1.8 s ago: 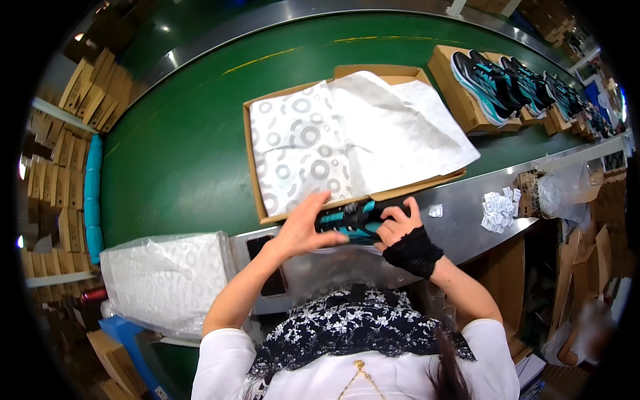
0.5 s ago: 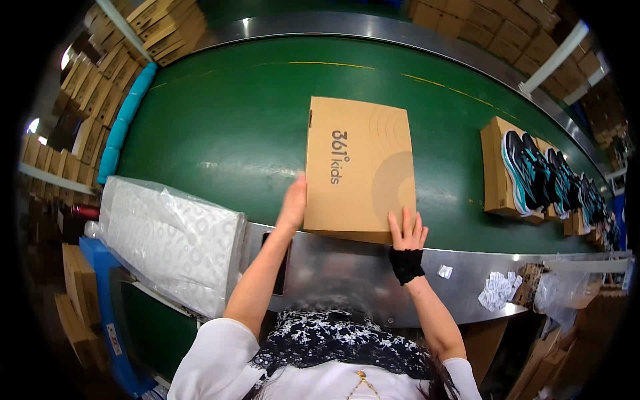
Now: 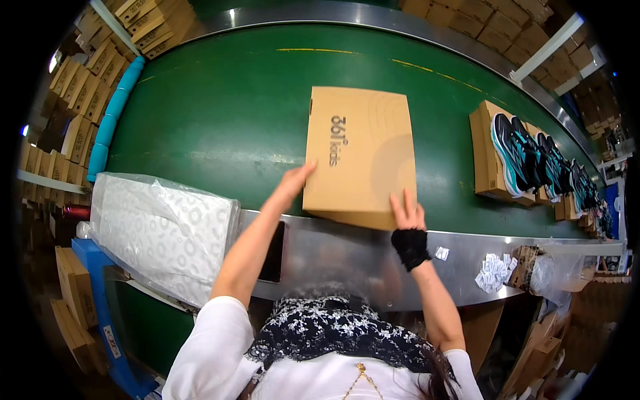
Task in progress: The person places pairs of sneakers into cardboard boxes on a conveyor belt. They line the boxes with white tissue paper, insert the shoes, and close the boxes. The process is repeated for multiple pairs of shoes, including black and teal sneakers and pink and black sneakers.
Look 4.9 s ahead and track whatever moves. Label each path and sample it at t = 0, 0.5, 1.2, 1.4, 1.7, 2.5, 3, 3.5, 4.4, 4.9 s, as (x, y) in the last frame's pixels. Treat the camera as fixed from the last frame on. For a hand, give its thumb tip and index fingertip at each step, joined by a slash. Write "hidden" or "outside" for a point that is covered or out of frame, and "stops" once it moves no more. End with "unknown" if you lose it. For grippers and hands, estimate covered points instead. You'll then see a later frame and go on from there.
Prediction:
brown cardboard shoe box: (360, 157) (264, 165) (155, 362) (155, 362) hidden hidden hidden hidden hidden hidden
small white desiccant packet: (442, 253) hidden hidden hidden (352, 243) (413, 173) hidden hidden (371, 186) (371, 186)
brown cardboard shoe box: (495, 155) (495, 155) (495, 155) (495, 155) (495, 155) (495, 155) (495, 155) (491, 152) (424, 168) (424, 168)
black and teal sneaker: (510, 153) (510, 153) (510, 153) (510, 153) (510, 153) (451, 236) (401, 261) (382, 283) stops
black and teal sneaker: (527, 150) (527, 150) (527, 150) (527, 150) (527, 150) (511, 219) (448, 235) (402, 250) (388, 246) (388, 246)
left hand: (312, 164)/(313, 168) (196, 185)/(223, 174) (220, 248)/(228, 242) (366, 234)/(368, 230) (357, 232)/(360, 235) (451, 185)/(439, 172) (427, 196)/(412, 186) (412, 235)/(397, 232) (253, 199)/(248, 191) (179, 246)/(178, 250)
right hand: (405, 221)/(392, 196) (438, 217)/(447, 196) (422, 243)/(424, 240) (384, 247)/(385, 239) (483, 194)/(494, 181) (490, 247)/(503, 224) (431, 290)/(445, 269) (469, 180)/(474, 165) (430, 264)/(444, 254) (437, 262)/(450, 252)

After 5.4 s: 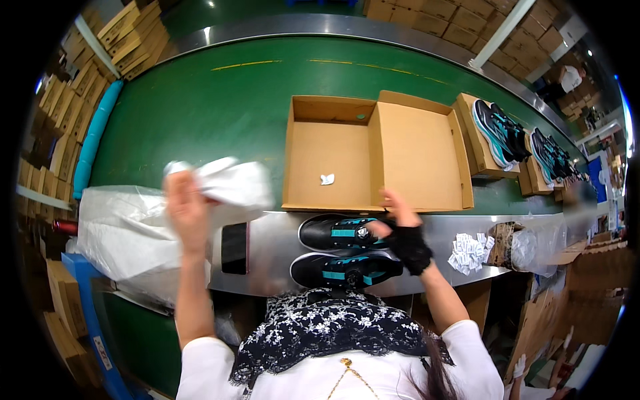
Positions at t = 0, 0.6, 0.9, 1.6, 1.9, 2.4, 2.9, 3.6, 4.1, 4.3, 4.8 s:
brown cardboard shoe box: (377, 153) (377, 153) (377, 153) (377, 153) (377, 153) (377, 153) (377, 153) (377, 153) (322, 148) (305, 153) (297, 144)
black and teal sneaker: (345, 270) (345, 270) (345, 270) (354, 140) (316, 155) hidden hidden hidden hidden hidden hidden
black and teal sneaker: (345, 232) (345, 232) (345, 232) (345, 232) (345, 232) (346, 231) (329, 242) (293, 150) hidden hidden hidden
white patterned tissue sheet: (225, 185) (383, 145) (397, 150) (382, 142) (364, 137) (331, 158) (326, 153) (326, 153) hidden hidden hidden
left hand: (185, 179)/(192, 178) (274, 188)/(265, 160) (233, 164)/(240, 169) (244, 160)/(245, 157) (286, 149)/(292, 136) (300, 177)/(294, 154) (314, 257)/(313, 211) (285, 146)/(283, 148) (248, 156)/(256, 155) (261, 173)/(263, 171) (221, 165)/(244, 163)
right hand: (377, 221)/(389, 196) (493, 171)/(490, 177) (465, 211)/(474, 211) (377, 173)/(373, 186) (317, 172)/(322, 177) (386, 227)/(396, 217) (338, 245)/(351, 241) (346, 250)/(350, 238) (358, 203)/(357, 184) (339, 199)/(326, 181) (356, 176)/(357, 145)

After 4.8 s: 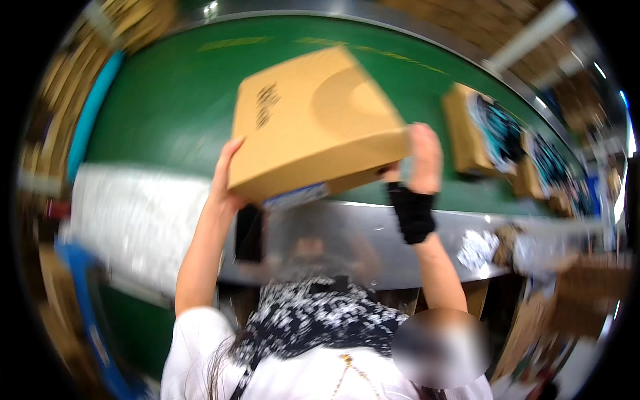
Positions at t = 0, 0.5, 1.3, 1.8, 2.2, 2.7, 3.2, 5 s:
brown cardboard shoe box: (315, 125) (141, 243) hidden hidden hidden hidden hidden hidden
black and teal sneaker: (490, 133) (490, 133) (490, 133) (490, 133) (490, 133) (482, 127) (454, 225) (379, 263)
black and teal sneaker: (508, 128) (508, 128) (508, 128) (508, 128) (508, 128) (507, 128) (507, 203) (389, 227)
small white desiccant packet: hidden hidden hidden (483, 226) (399, 235) (378, 226) (402, 155) (332, 182)
left hand: (235, 140)/(261, 141) (137, 295)/(142, 276) (275, 177)/(279, 172) (365, 218)/(358, 211) (417, 234)/(414, 238) (389, 219)/(389, 214) (433, 175)/(420, 169) (284, 189)/(277, 178)
right hand: (392, 166)/(402, 133) (378, 228)/(382, 214) (435, 225)/(435, 225) (481, 230)/(485, 225) (423, 238)/(425, 224) (477, 147)/(481, 143) (470, 227)/(476, 205) (596, 283)/(603, 279)

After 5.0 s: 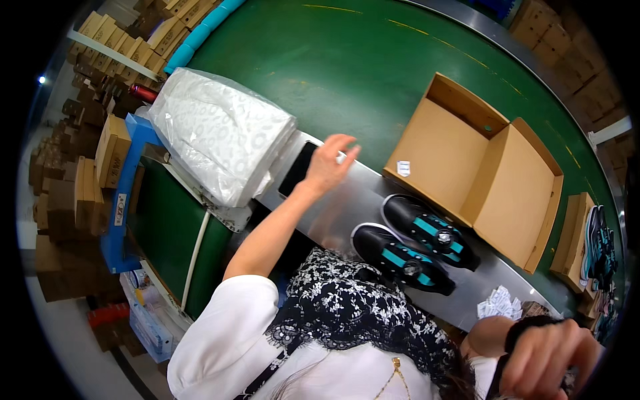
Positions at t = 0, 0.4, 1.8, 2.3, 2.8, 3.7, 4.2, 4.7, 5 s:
black and teal sneaker: (430, 232) (430, 232) (430, 232) (430, 232) (430, 232) (430, 232) (427, 232) (435, 173) (423, 95)
white patterned tissue sheet: hidden hidden (509, 199) (492, 154) (475, 161) (495, 125) (475, 135) (487, 95) (487, 95)
left hand: (355, 150)/(353, 138) (243, 148)/(235, 141) (374, 163)/(387, 151) (366, 140)/(377, 124) (367, 116)/(369, 120) (416, 143)/(421, 130) (431, 151)/(437, 119) (392, 200)/(402, 152) (407, 121)/(394, 96)

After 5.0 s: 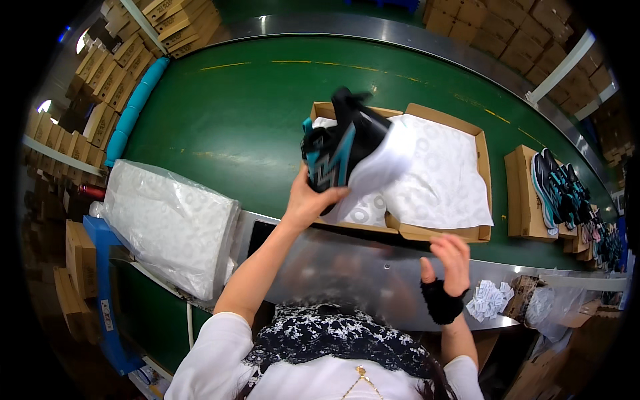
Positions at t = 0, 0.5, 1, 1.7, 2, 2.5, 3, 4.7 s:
brown cardboard shoe box: (400, 172) (402, 168) (358, 169) (256, 171) (158, 277) hidden hidden hidden
black and teal sneaker: (355, 155) (383, 165) hidden hidden hidden hidden hidden hidden
left hand: (348, 188)/(330, 164) (378, 173)/(376, 180) (310, 181)/(312, 189) (183, 224)/(204, 210) (160, 318)/(167, 301) (231, 212)/(241, 209) (306, 225)/(312, 223) unknown
right hand: (425, 258)/(436, 247) (438, 222)/(432, 220) (403, 225)/(391, 207) (387, 219)/(394, 193) (378, 264)/(382, 245) (420, 274)/(425, 268) (495, 273)/(501, 270) unknown

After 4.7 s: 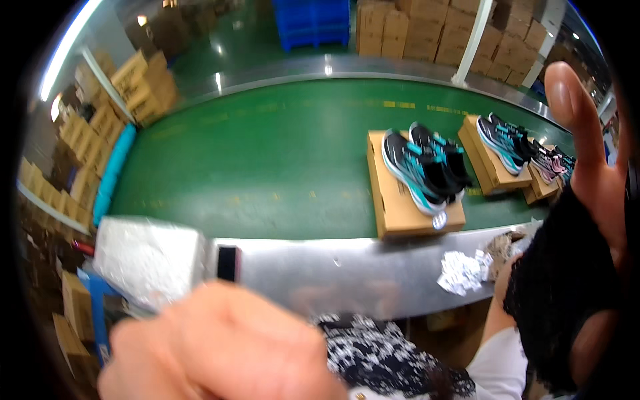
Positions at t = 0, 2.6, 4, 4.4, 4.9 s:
brown cardboard shoe box: (412, 188) (412, 188) (412, 188) (381, 176) (369, 190)
black and teal sneaker: (413, 172) (413, 172) (304, 296) (307, 302) (307, 302)
black and teal sneaker: (441, 160) (441, 160) (309, 257) (315, 264) (315, 264)
small white desiccant packet: hidden (175, 272) hidden (325, 202) (329, 227)
left hand: outside (152, 255)/(171, 239) (302, 250)/(294, 253) (329, 190)/(335, 201) (300, 218)/(297, 212)

